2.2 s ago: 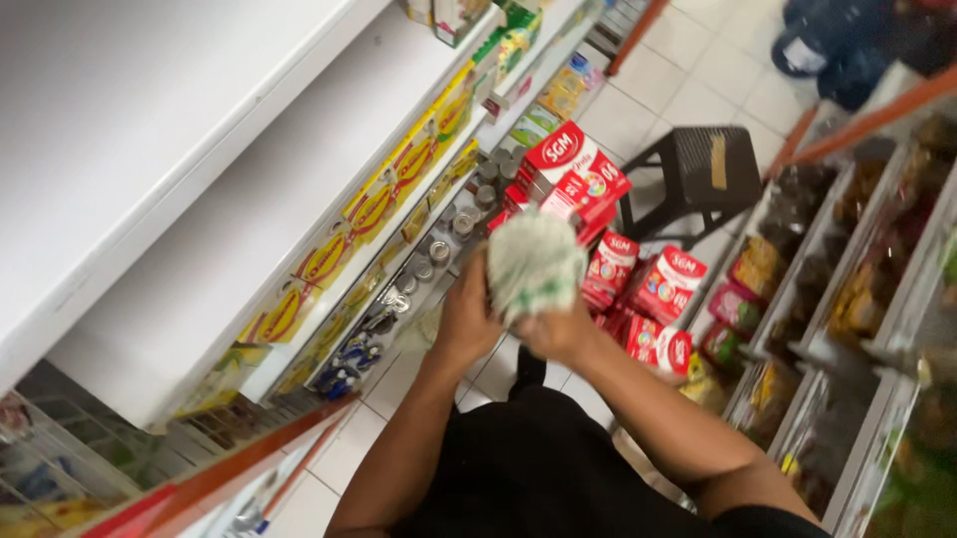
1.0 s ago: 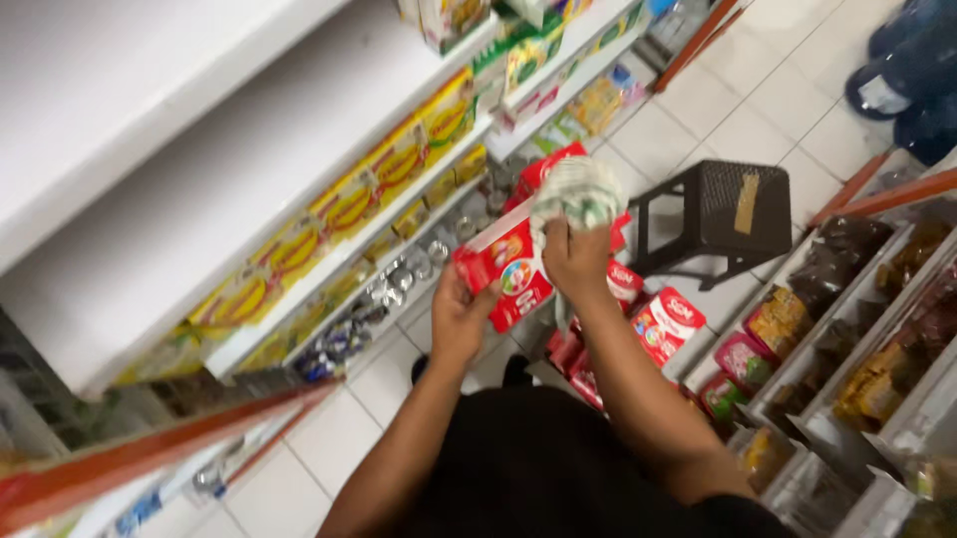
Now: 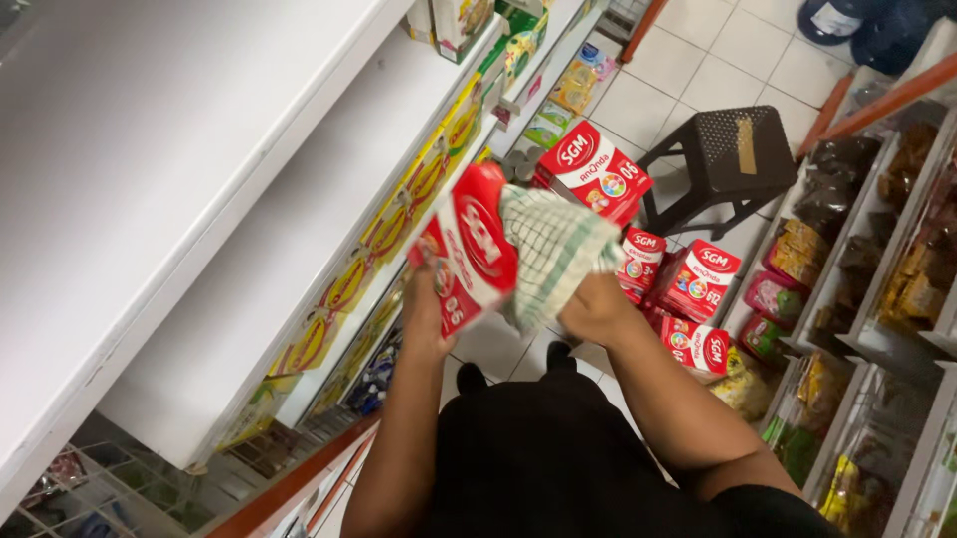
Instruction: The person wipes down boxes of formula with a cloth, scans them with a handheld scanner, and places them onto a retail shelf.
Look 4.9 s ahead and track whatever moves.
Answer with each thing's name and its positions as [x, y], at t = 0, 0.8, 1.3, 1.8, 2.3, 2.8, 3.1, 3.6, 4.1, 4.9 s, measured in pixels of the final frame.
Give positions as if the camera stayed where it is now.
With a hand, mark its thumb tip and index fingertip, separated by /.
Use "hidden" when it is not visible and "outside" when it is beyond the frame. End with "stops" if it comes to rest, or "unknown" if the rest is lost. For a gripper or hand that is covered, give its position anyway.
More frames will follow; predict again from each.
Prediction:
red SGM Ananda 0-6 formula box: [467, 251] [467, 308] [555, 278] [562, 249] [527, 262] [510, 265] [530, 264] [544, 255] [567, 223] [494, 234]
green and white checked cloth: [556, 254] [541, 294] [604, 268] [613, 252] [571, 251] [562, 267] [582, 267] [607, 272] [615, 200] [575, 221]
left hand: [425, 253]/[451, 245] [468, 281]/[486, 250] [504, 251]/[531, 208] [544, 241]/[581, 216] [504, 263]/[538, 224] [486, 280]/[506, 235] [508, 260]/[506, 232] [490, 253]/[503, 210] [532, 209]/[545, 172] [443, 216]/[466, 183]
right hand: [543, 279]/[531, 239] [535, 329]/[512, 297] [567, 251]/[556, 224] [591, 266]/[589, 230] [538, 266]/[539, 231] [536, 231]/[540, 200] [557, 236]/[550, 214] [582, 251]/[564, 221] [619, 270]/[590, 199] [578, 284]/[549, 239]

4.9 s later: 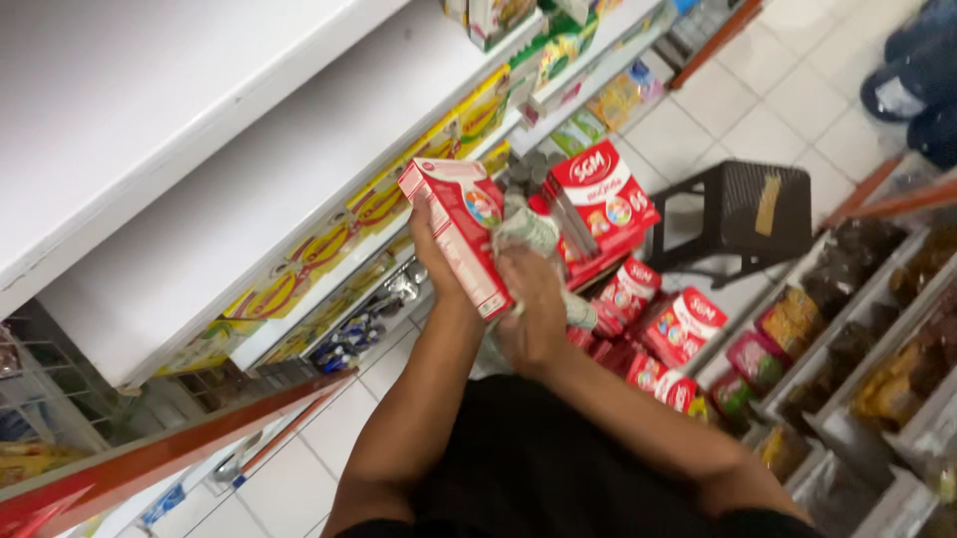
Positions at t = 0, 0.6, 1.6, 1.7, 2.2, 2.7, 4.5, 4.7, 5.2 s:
red SGM Ananda 0-6 formula box: [461, 232] [406, 221] [507, 260] [517, 259] [509, 280] [524, 271] [494, 233] [505, 244] [514, 252]
green and white checked cloth: [531, 247] [452, 252] [541, 314] [543, 324] [551, 314] [573, 322] [596, 212] stops
black handheld barcode scanner: hidden hidden hidden hidden hidden hidden [898, 11] [716, 259] [627, 261]
left hand: [413, 199]/[449, 172] [357, 218]/[407, 193] [534, 238]/[536, 212] [546, 234]/[548, 206] [543, 256]/[547, 239] [545, 245]/[554, 235] [477, 189]/[510, 197] [495, 197]/[529, 203] [474, 246]/[497, 241]
right hand: [511, 309]/[502, 255] [375, 326]/[365, 260] [553, 276]/[565, 211] [555, 307]/[561, 236] [571, 273]/[587, 219] [625, 213]/[618, 232] outside [687, 282]/[683, 272] [601, 296]/[601, 263]

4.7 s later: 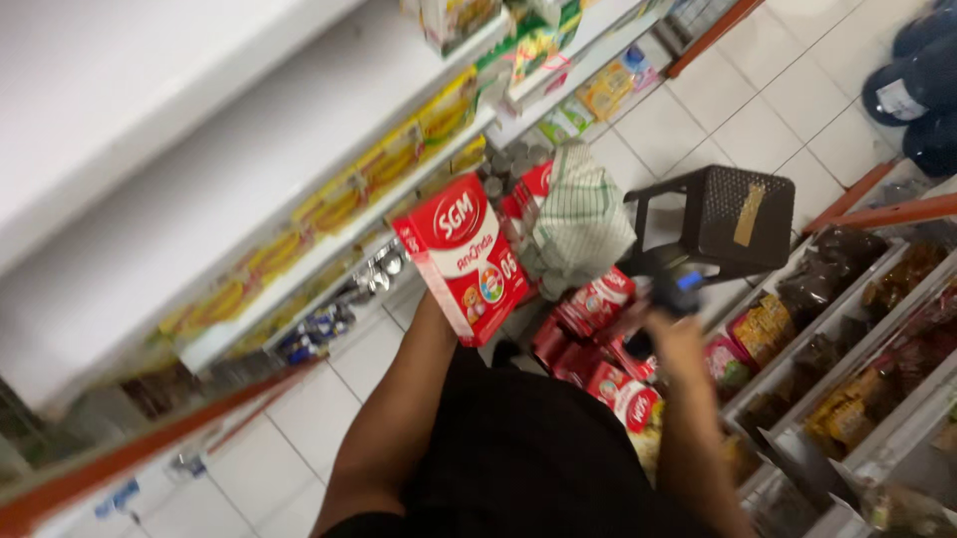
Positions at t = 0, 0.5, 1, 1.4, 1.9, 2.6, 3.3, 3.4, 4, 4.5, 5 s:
red SGM Ananda 0-6 formula box: [464, 259] [468, 274] [401, 329] [338, 373] [269, 378] [250, 401] [319, 332] [315, 339] [306, 314] [294, 324] [48, 304]
black handheld barcode scanner: [673, 291] [583, 314] [494, 344] [399, 394] outside [321, 534] outside outside outside outside hidden
left hand: [454, 210]/[492, 216] [425, 268]/[453, 260] [373, 370]/[370, 337] [309, 408]/[258, 380] [224, 406]/[217, 384] [220, 437]/[199, 390] [283, 363]/[296, 324] [282, 369]/[280, 332] [245, 343]/[258, 307] [246, 320]/[275, 271] [113, 379]/[74, 362]
right hand: [642, 312]/[640, 301] [549, 332]/[552, 296] [490, 344]/[486, 314] [415, 359]/[419, 340] outside/[355, 524] [367, 503]/[370, 479] unknown

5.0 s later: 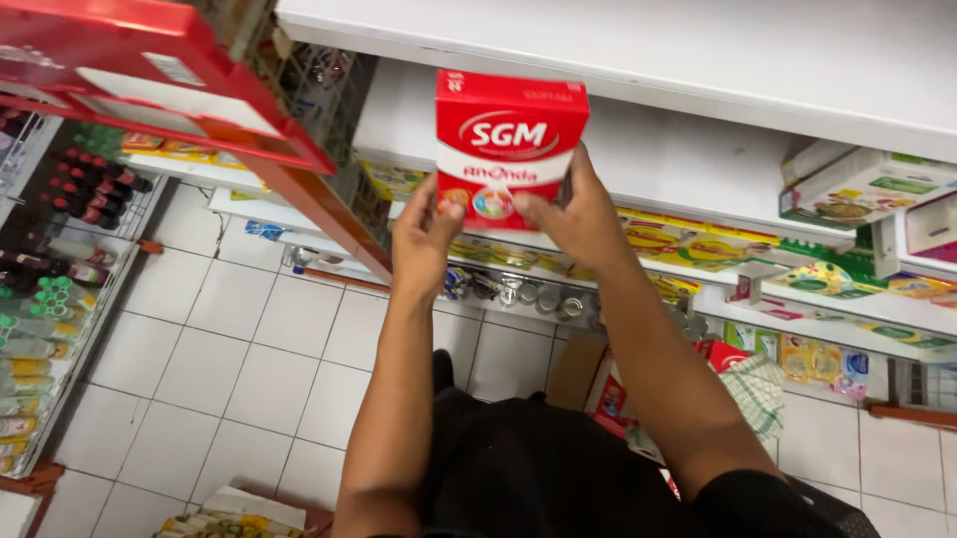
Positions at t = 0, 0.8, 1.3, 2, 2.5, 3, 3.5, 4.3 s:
red SGM Ananda 0-6 formula box: [508, 149] outside outside outside outside outside outside hidden
left hand: [461, 208]/[448, 176] [415, 36]/outside [423, 35]/outside [424, 41]/outside [426, 36]/outside [429, 35]/outside [433, 51]/[382, 6] [503, 428]/[507, 408]
right hand: [524, 187]/[542, 133] outside outside outside outside outside outside [558, 521]/[559, 512]

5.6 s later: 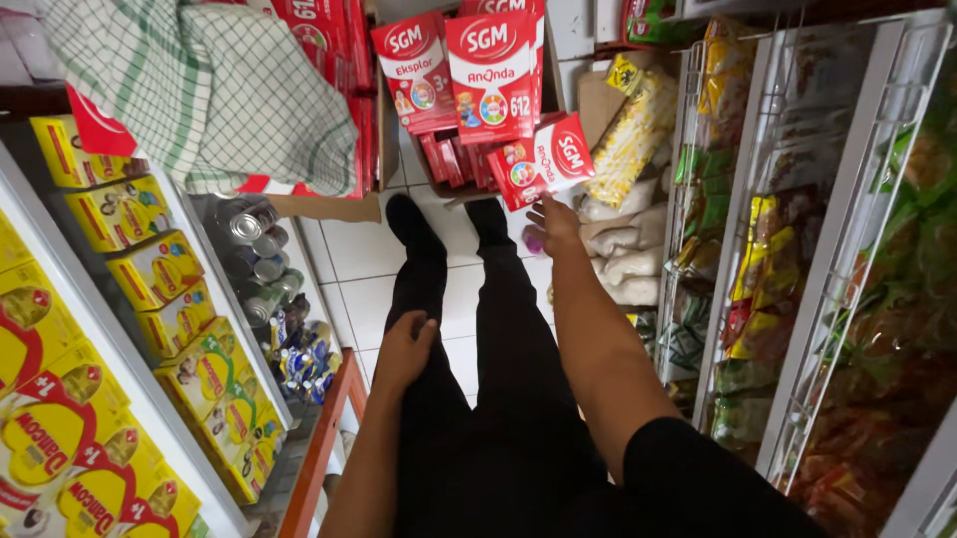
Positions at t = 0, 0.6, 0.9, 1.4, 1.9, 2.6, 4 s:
green and white checked cloth: [217, 93] [217, 93] [217, 93] [183, 4] hidden hidden outside
red SGM Ananda 0-6 formula box: [541, 161] [560, 164] [522, 232] [267, 252] [225, 222] [243, 366] [187, 530]
left hand: [432, 323]/[422, 313] [422, 321]/[412, 311] [436, 296]/[414, 274] [182, 364]/[192, 325] [75, 400]/[111, 345] outside outside
right hand: [540, 186]/[535, 193] [546, 201]/[541, 202] [532, 270]/[527, 256] outside/[332, 4] [309, 503]/[277, 472] outside outside

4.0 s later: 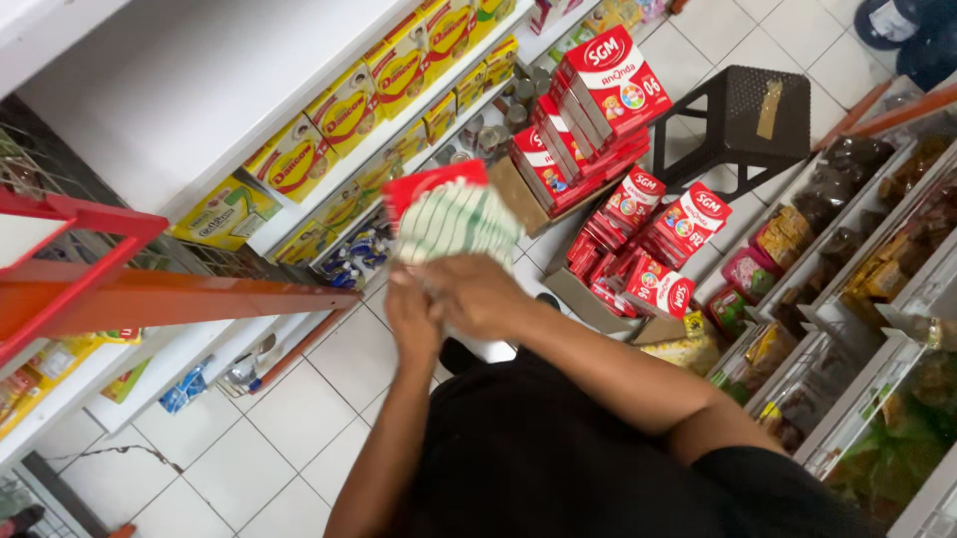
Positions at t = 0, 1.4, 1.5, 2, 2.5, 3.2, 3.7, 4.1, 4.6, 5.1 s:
green and white checked cloth: [456, 232] [582, 123] [597, 125] [628, 165] [557, 190] [371, 254] [417, 278] [418, 243] [481, 250] [471, 251]
red SGM Ananda 0-6 formula box: [437, 217] [473, 129] [484, 119] [497, 96] [493, 224] [486, 296] [500, 322] [482, 298] [419, 245] [408, 268]
left hand: [405, 268]/[421, 257] [451, 170]/[463, 160] [477, 155]/[479, 142] [498, 134]/[505, 139] [440, 227]/[467, 206] [433, 267]/[472, 263] [462, 275]/[501, 284] [440, 272]/[474, 264] [404, 271]/[402, 252] [328, 292]/[377, 244]
right hand: [435, 311]/[415, 257] [567, 42]/[506, 30] [567, 35]/[513, 39] [600, 93]/[579, 68] [552, 226]/[470, 180] [423, 282]/[431, 204] [469, 296]/[466, 222] [497, 232]/[461, 198] [481, 278]/[476, 256] [472, 271]/[475, 253]

